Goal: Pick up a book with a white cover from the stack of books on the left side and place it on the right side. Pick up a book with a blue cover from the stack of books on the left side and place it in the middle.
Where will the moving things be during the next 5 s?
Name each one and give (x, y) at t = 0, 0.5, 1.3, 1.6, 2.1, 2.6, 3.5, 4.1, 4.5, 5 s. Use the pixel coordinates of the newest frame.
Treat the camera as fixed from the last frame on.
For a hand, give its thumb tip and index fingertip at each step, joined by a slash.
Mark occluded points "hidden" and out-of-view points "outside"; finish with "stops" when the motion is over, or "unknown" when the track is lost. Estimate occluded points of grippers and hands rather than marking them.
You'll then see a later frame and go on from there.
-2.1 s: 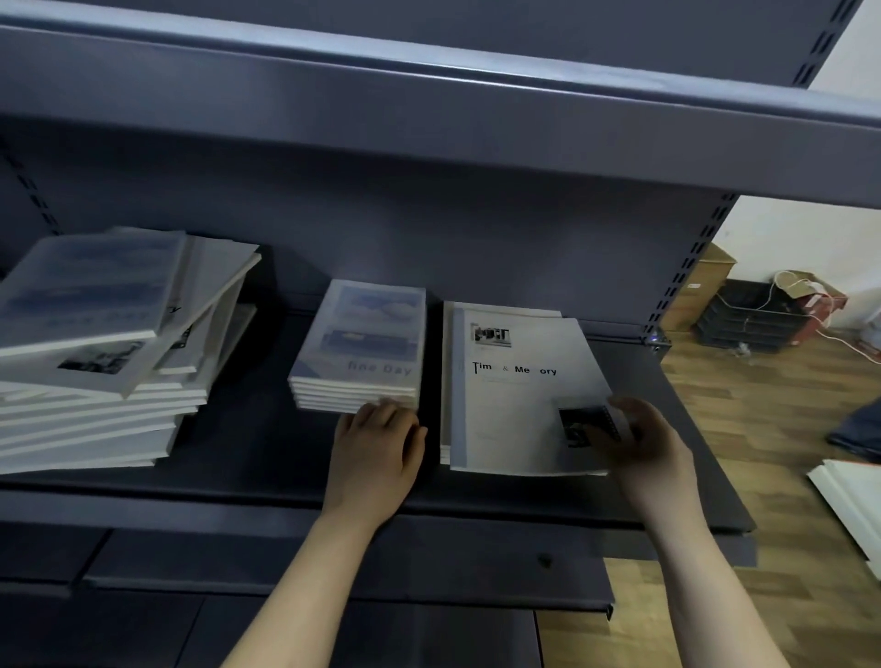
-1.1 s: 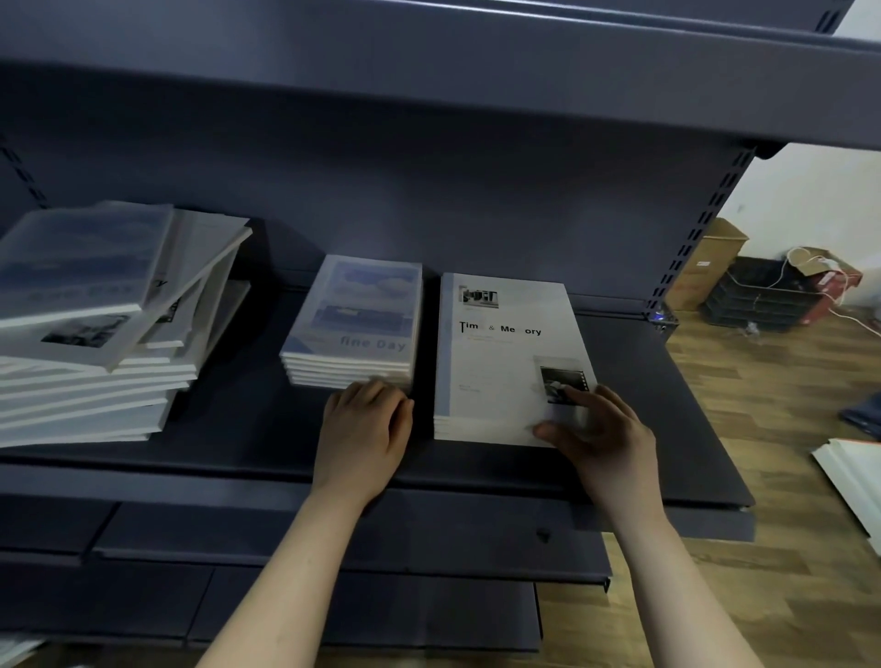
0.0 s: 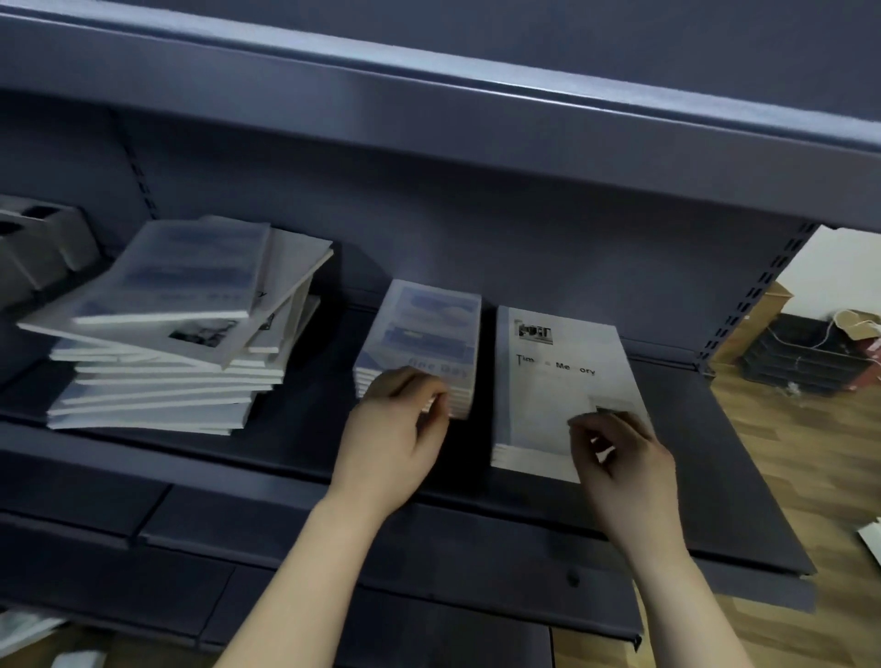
blue fine Day book: (186, 269) (193, 267) (228, 255) (332, 285) (424, 350) (430, 365) (423, 328) stops
white Time & Memory book with beige spine: (220, 328) (220, 328) (220, 328) (220, 328) (220, 328) (220, 328) (220, 328) (220, 328) (220, 328) (186, 282)
left hand: (440, 402)/(442, 402) (196, 308)/(143, 284) (137, 257)/(125, 237) (238, 312)/(236, 289) (320, 375)/(338, 388) (337, 418)/(345, 418) (342, 417)/(343, 421) (346, 413)/(343, 421) (336, 423)/(356, 412) (169, 303)/(158, 279)
right hand: (580, 439)/(570, 433) (411, 453)/(401, 443) (384, 464)/(383, 455) (413, 396)/(394, 391) (460, 397)/(454, 387) (448, 410)/(475, 379) (419, 388)/(447, 357) (424, 387)/(444, 356) (430, 406)/(443, 357) (412, 457)/(412, 441)

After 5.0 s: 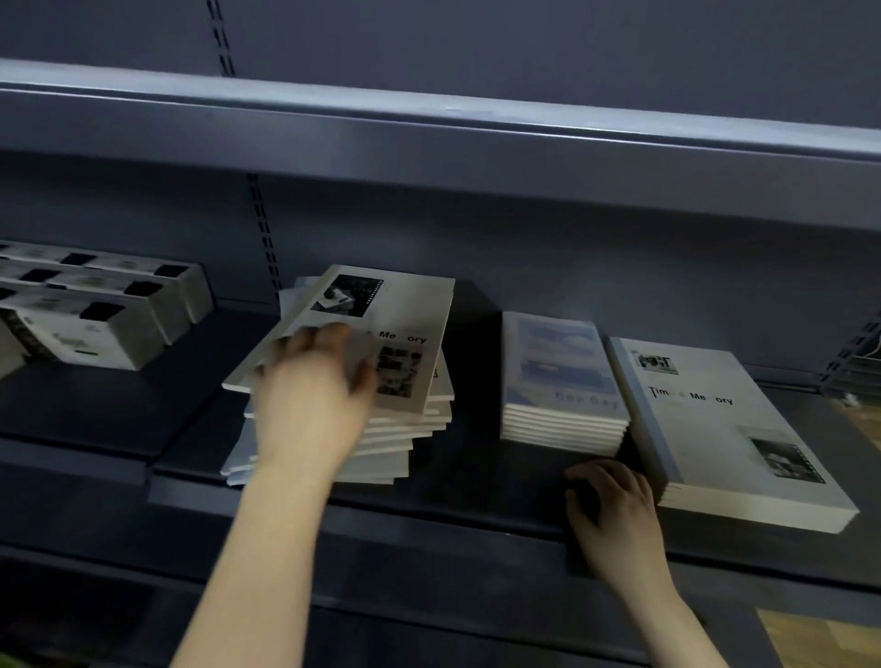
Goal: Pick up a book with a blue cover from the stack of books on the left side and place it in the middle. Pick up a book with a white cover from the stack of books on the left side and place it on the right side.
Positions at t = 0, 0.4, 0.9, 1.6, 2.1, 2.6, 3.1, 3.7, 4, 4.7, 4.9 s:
white Time & Memory book with beige spine: (361, 335) (364, 341) (378, 316) (641, 381) (758, 433) (738, 437) (725, 415) stops
left hand: (368, 358)/(345, 334) (335, 361)/(265, 363) (290, 345)/(286, 326) (574, 431)/(569, 410) (664, 466)/(647, 469) (640, 471)/(636, 477) (636, 477)/(630, 481) (627, 479)/(624, 480) (636, 481)/(625, 481) (549, 397)/(539, 390) (409, 351)/(389, 341)
right hand: (572, 499)/(569, 482) (574, 501)/(567, 485) (574, 502)/(566, 487) (724, 452)/(711, 432) (862, 486)/(849, 469) (808, 525)/(816, 466) (783, 491)/(789, 438) (783, 506)/(790, 432) (777, 506)/(784, 434) (692, 489)/(677, 470) (629, 489)/(613, 468)

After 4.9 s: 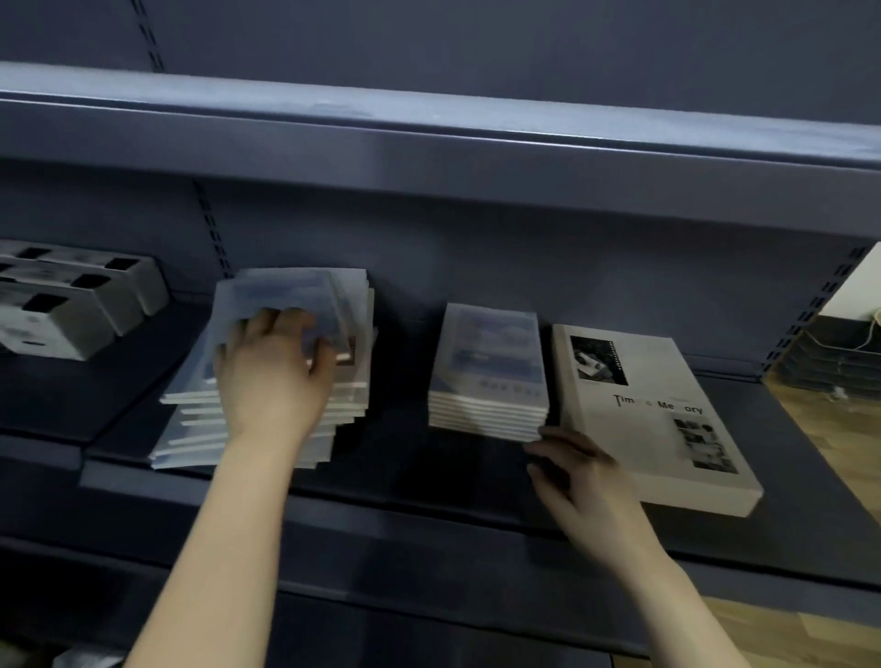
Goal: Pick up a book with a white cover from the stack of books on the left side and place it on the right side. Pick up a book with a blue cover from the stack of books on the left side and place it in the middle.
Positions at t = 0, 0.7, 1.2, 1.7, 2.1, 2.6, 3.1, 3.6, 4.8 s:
blue fine Day book: (279, 317) (290, 304) (424, 337) (488, 380) (487, 382) (488, 352) (485, 345) stops
white Time & Memory book with blue spine: (350, 337) (350, 337) (350, 337) (350, 337) (350, 337) (350, 337) (350, 337) (350, 337) (278, 331)
left hand: (316, 339)/(301, 330) (287, 322)/(238, 311) (370, 354)/(362, 331) (409, 418)/(428, 426) (415, 461)/(421, 459) (414, 462)/(421, 460) (415, 463)/(421, 459) (415, 464)/(420, 460) (265, 350)/(199, 338)
right hand: (532, 472)/(522, 453) (472, 484)/(470, 468) (504, 423)/(476, 426) (536, 409)/(531, 404) (492, 441)/(524, 395) (493, 410)/(517, 374) (490, 399)/(507, 374) (493, 406)/(512, 382) (481, 483)/(483, 459)

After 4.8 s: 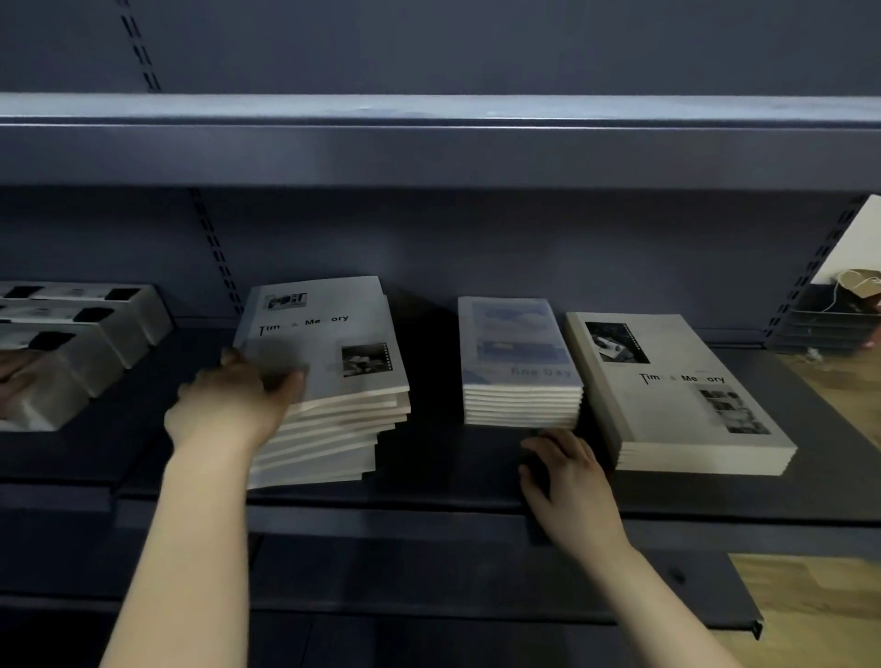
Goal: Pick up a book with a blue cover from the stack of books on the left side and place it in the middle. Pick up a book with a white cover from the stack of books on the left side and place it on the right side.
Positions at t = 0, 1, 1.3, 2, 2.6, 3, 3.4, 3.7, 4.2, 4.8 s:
white Time & Memory book with blue spine: (310, 344) (486, 315) (601, 330) (686, 384) (683, 401) (679, 395) (669, 373) stops
left hand: (301, 364)/(228, 360) (410, 362)/(400, 342) (538, 377)/(529, 355) (604, 432)/(592, 452) (589, 442)/(582, 456) (589, 447)/(581, 459) (588, 445)/(580, 458) (589, 444)/(581, 459) (592, 447)/(582, 457) (487, 388)/(480, 376)
right hand: (527, 473)/(525, 450) (610, 395)/(575, 400) (682, 389)/(677, 370) (780, 421)/(771, 407) (753, 444)/(754, 429) (737, 485)/(745, 415) (718, 450)/(727, 394) (716, 450)/(729, 396) (713, 448)/(728, 405) (612, 451)/(596, 430)

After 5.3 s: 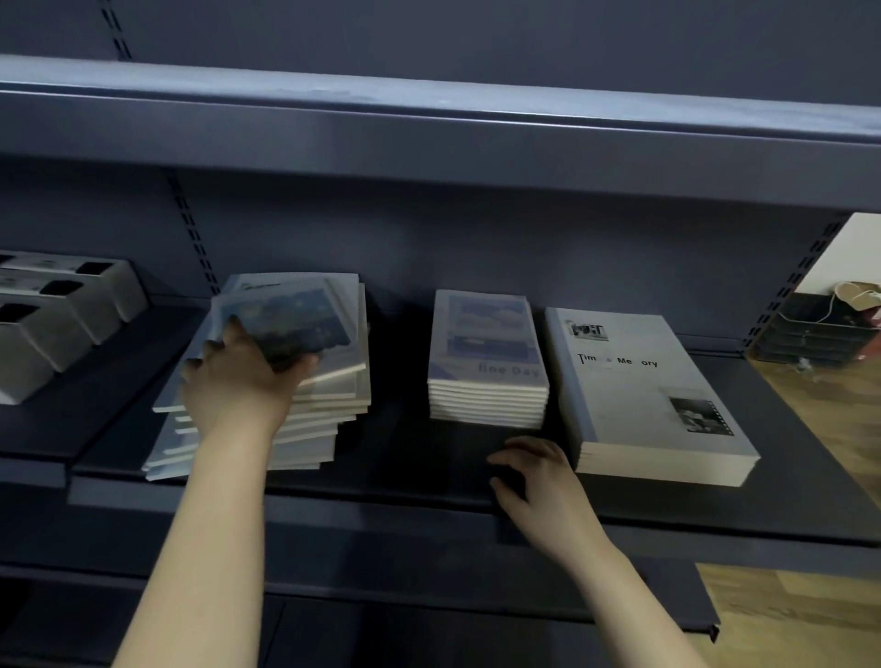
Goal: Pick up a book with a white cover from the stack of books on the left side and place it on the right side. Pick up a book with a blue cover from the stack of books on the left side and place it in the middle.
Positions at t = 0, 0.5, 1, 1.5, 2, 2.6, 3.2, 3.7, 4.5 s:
blue book with sky lantern cover: (286, 331) (306, 318) (490, 347) (502, 362) (498, 376) (489, 352) (485, 333) stops
white Time & Memory book with blue spine: (310, 386) (310, 386) (310, 386) (310, 386) (310, 386) (310, 386) (310, 386) (310, 386) (261, 339)
left hand: (316, 356)/(229, 326) (292, 334)/(273, 330) (457, 383)/(439, 345) (429, 439)/(435, 430) (427, 450)/(430, 430) (429, 453)/(435, 441) (430, 451)/(436, 441) (431, 458)/(440, 443) (263, 361)/(192, 359)
right hand: (495, 476)/(486, 456) (493, 477)/(485, 457) (535, 401)/(534, 384) (545, 393)/(542, 383) (514, 451)/(540, 386) (503, 412)/(517, 371) (501, 389)/(514, 354) (511, 400)/(519, 365) (495, 473)/(490, 462)

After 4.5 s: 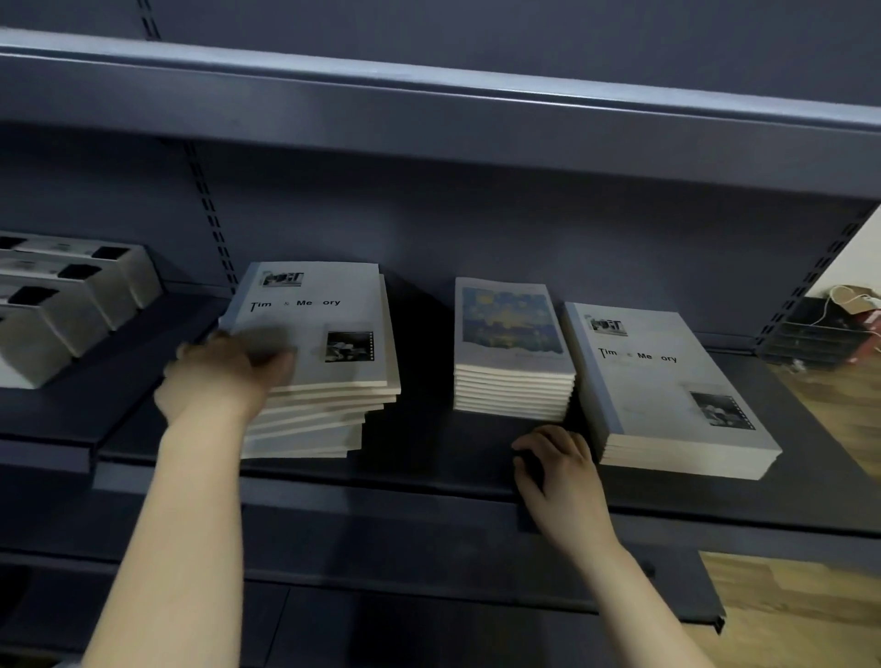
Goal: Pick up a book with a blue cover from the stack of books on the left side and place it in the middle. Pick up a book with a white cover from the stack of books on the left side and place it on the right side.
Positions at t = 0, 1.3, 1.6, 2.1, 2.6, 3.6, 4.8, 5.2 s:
white Time & Memory book with blue spine: (300, 325) (539, 292) (637, 314) (693, 368) (676, 392) (669, 370) stops
left hand: (294, 348)/(220, 345) (463, 323)/(464, 309) (562, 355)/(550, 338) (591, 423)/(581, 427) (568, 442)/(565, 434) (566, 444)/(563, 435) stops
right hand: (521, 464)/(516, 452) (648, 388)/(629, 367) (706, 383)/(706, 355) (778, 417)/(771, 392) (754, 422)/(770, 411) (704, 448)/(725, 399) (705, 454)/(724, 396) (702, 454)/(718, 396)

